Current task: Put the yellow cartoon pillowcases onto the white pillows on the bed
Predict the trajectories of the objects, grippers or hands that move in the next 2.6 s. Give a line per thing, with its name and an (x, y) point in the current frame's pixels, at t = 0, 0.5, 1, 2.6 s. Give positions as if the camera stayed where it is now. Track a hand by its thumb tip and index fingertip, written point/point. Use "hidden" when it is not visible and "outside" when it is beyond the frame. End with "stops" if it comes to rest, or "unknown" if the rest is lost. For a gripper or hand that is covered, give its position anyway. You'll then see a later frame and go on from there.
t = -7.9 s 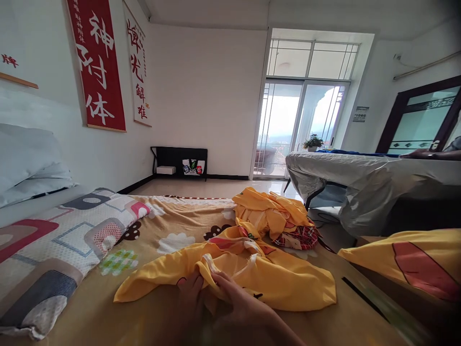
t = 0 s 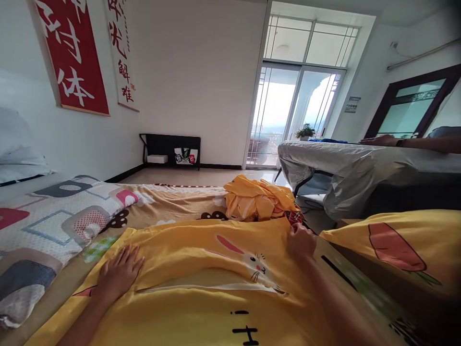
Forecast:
left hand: (140, 262)/(140, 252) (171, 282)/(186, 261) (161, 276)/(171, 260) (210, 277)/(216, 269)
right hand: (293, 225)/(293, 227) (230, 277)/(222, 268) (258, 275)/(246, 260) outside

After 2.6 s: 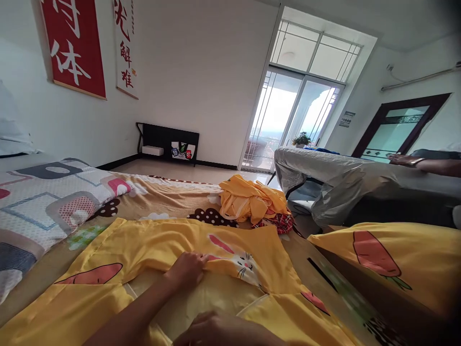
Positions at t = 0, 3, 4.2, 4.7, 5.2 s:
left hand: (200, 272)/(206, 264) (186, 241)/(190, 232) (197, 259)/(199, 250) (188, 254)/(189, 241) (107, 280)/(119, 266)

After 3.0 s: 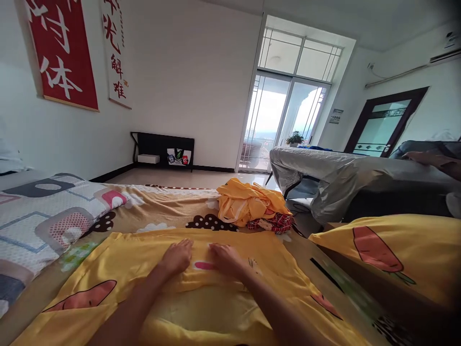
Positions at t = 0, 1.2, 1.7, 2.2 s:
left hand: (185, 252)/(190, 242) (198, 270)/(200, 260) (188, 266)/(189, 252) (103, 302)/(116, 285)

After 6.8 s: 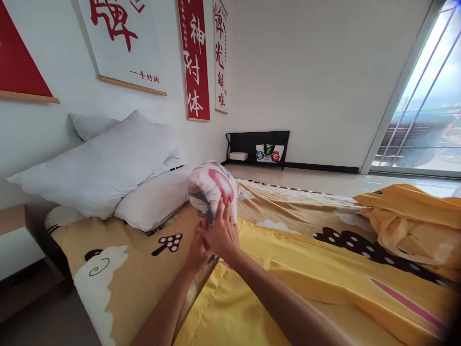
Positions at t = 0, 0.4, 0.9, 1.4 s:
pillow with red and grey squares: (213, 192) (225, 198) (253, 189) (285, 179)
white pillow: (153, 200) (153, 200) (161, 197) (163, 198)
left hand: (216, 241)/(211, 220) (135, 220)/(137, 225) (144, 220)/(144, 227) (145, 220)/(143, 228)
right hand: (206, 225)/(221, 197) (239, 204)/(247, 195) unknown

